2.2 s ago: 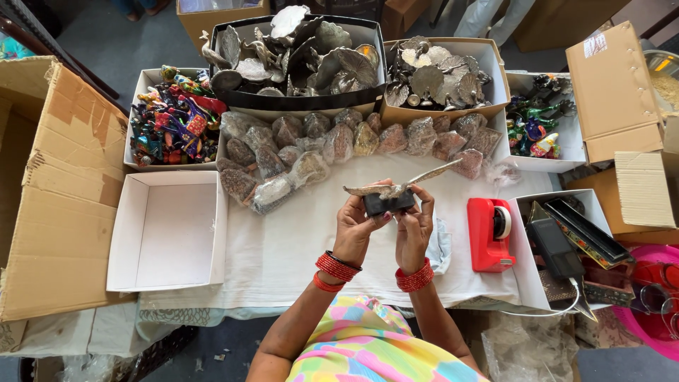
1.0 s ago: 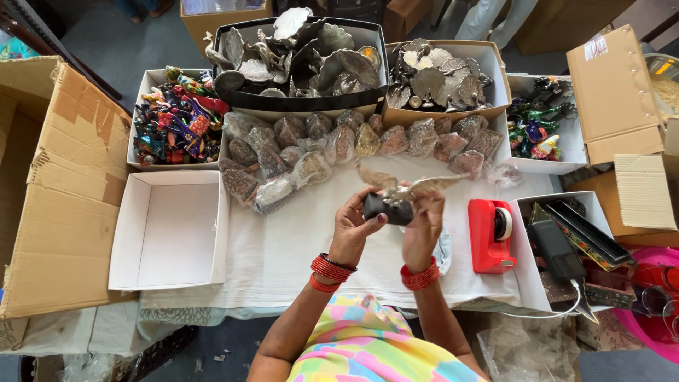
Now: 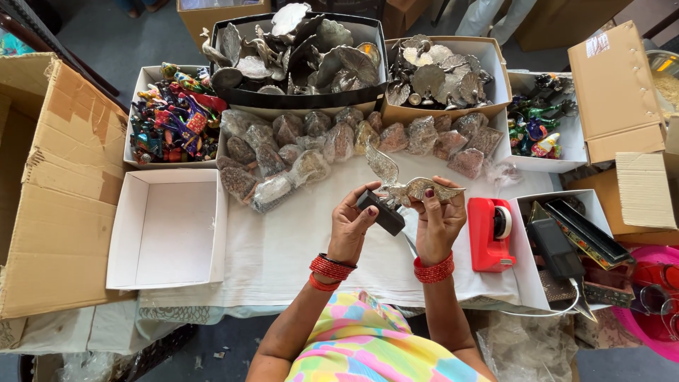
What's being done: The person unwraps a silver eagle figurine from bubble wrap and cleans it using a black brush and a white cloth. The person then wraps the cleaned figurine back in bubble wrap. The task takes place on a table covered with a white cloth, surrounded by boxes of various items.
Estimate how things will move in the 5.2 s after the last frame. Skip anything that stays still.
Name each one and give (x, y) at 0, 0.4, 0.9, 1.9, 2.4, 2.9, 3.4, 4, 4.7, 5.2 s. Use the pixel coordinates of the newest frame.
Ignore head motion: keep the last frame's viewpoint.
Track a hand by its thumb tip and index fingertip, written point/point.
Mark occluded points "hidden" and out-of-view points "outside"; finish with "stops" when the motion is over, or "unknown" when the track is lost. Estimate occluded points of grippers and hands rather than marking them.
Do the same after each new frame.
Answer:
silver eagle figurine on black base: (395, 197) (395, 197) (394, 197) (336, 213) (323, 227) (342, 223) stops
white cleaning cloth: (411, 242) (411, 242) (411, 242) (414, 221) (413, 230) (376, 211) (415, 206) (363, 236) (405, 247) (405, 247)
left hand: (376, 207)/(377, 183) (376, 208)/(377, 184) (377, 210)/(376, 185) (329, 226)/(326, 218) (324, 236)/(308, 227) (372, 209)/(390, 202) (379, 226)/(393, 222) (367, 235)/(366, 228) (330, 261)/(328, 255) (321, 267)/(320, 261)
right hand: (431, 193)/(437, 180) (430, 194)/(437, 180) (430, 195)/(435, 182) (408, 243)/(422, 225) (412, 248)/(417, 232) (395, 224)/(379, 210) (438, 209)/(423, 198) (372, 245)/(369, 232) (475, 272)/(491, 267) (485, 321)/(496, 324)

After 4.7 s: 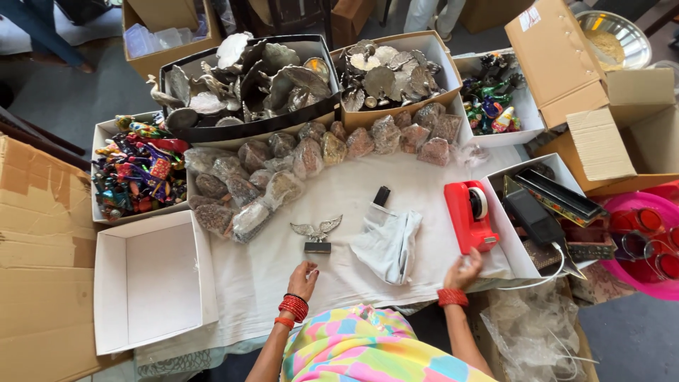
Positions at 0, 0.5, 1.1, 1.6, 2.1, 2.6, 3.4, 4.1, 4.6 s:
silver eagle figurine on black base: (317, 237) (317, 237) (317, 237) (317, 237) (317, 237) (317, 237) (336, 242) (328, 238) (336, 251)
white cleaning cloth: (386, 244) (386, 244) (386, 244) (386, 244) (386, 244) (386, 244) (382, 245) (344, 259) (345, 258)
left hand: (317, 271)/(314, 266) (309, 279)/(307, 272) (308, 282)/(306, 275) (309, 283)/(309, 276) (311, 282)/(310, 276) (315, 260)/(300, 243) (336, 264)/(329, 241) (341, 274)/(321, 241) (335, 277)/(320, 241)
right hand: (460, 255)/(474, 247) (481, 300)/(492, 300) (487, 306)/(495, 308) (525, 293)/(528, 301) (507, 311)/(524, 308) (401, 265)/(424, 244) (400, 253)/(396, 240) (357, 283)/(340, 266) (356, 283)/(340, 266)

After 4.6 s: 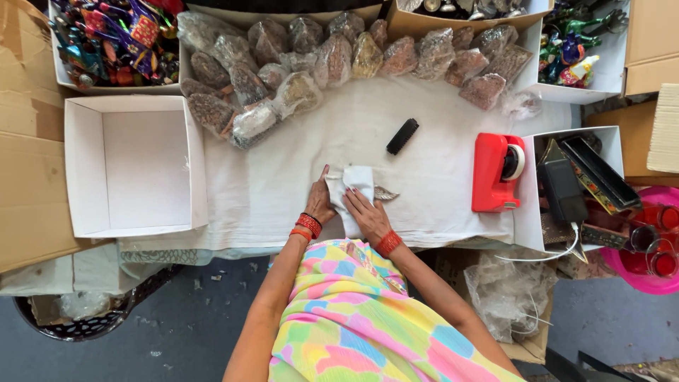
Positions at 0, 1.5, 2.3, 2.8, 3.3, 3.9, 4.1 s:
silver eagle figurine on black base: (350, 189) (345, 182) (343, 184) (343, 183) (332, 179) stops
black brush: (402, 136) (402, 136) (385, 152) (363, 188) (349, 179) (334, 176) (353, 194)
white cleaning cloth: (353, 191) (447, 173) (433, 182) stops
right hand: (358, 215)/(344, 196) (441, 160)/(432, 144) (391, 159)/(392, 144) (377, 202)/(374, 184) (360, 194)/(356, 174) (351, 190)/(346, 171) (368, 205)/(364, 187)

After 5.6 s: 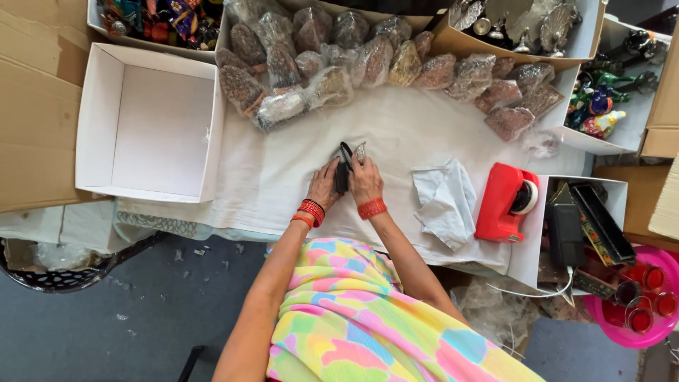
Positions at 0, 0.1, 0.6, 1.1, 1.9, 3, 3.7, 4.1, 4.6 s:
black brush: (347, 156) (354, 173) (353, 168) (355, 164) (351, 169) (362, 168) (363, 155) (368, 163) (368, 148)
right hand: (353, 173)/(353, 153) (360, 190)/(361, 170) (360, 185)/(360, 165) (358, 182)/(362, 163) (359, 183)/(359, 165) (369, 182)/(369, 165) (372, 171)/(371, 150) (378, 181)/(377, 159) (379, 162)/(381, 144)

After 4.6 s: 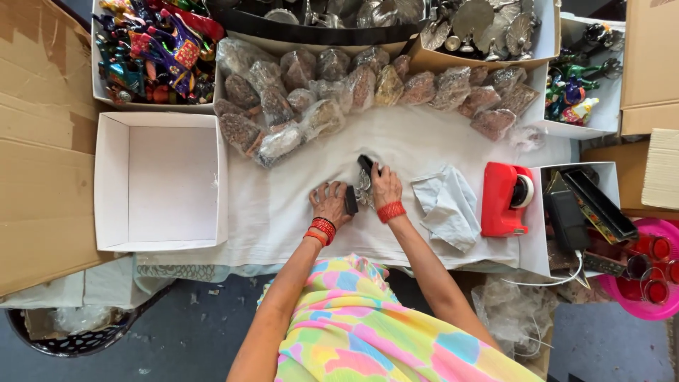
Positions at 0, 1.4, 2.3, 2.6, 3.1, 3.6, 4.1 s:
silver eagle figurine on black base: (359, 197) (381, 226) (396, 273) (393, 270) (379, 202) (365, 204) (365, 208)
black brush: (367, 167) (435, 187) (450, 227) (449, 225) (437, 187) (379, 190) (378, 198)
left hand: (350, 219)/(344, 184) (360, 248)/(360, 205) (362, 299)/(379, 247) (365, 299)/(377, 240) (373, 224)/(363, 189) (356, 225)/(352, 190) (354, 227)/(353, 192)
right hand: (380, 179)/(379, 161) (429, 201)/(429, 173) (439, 230)/(438, 213) (440, 226)/(438, 210) (435, 191)/(436, 179) (382, 203)/(382, 189) (382, 210)/(378, 196)

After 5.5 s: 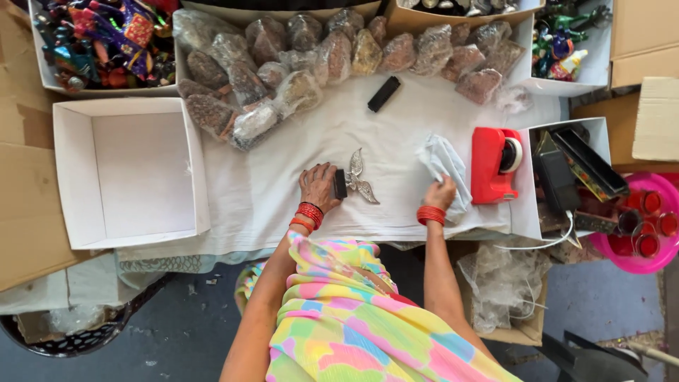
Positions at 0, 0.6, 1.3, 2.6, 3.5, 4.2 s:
silver eagle figurine on black base: (351, 183) (348, 183) (349, 184) (338, 187) (336, 187) (336, 192)
white cleaning cloth: (445, 170) (417, 172) (414, 165) (361, 153) (344, 147) (359, 159)
right hand: (438, 179)/(442, 174) (381, 179)/(403, 178) (410, 182)/(403, 183) (350, 185)/(349, 166) (342, 169)/(345, 147) (348, 185)/(350, 164)

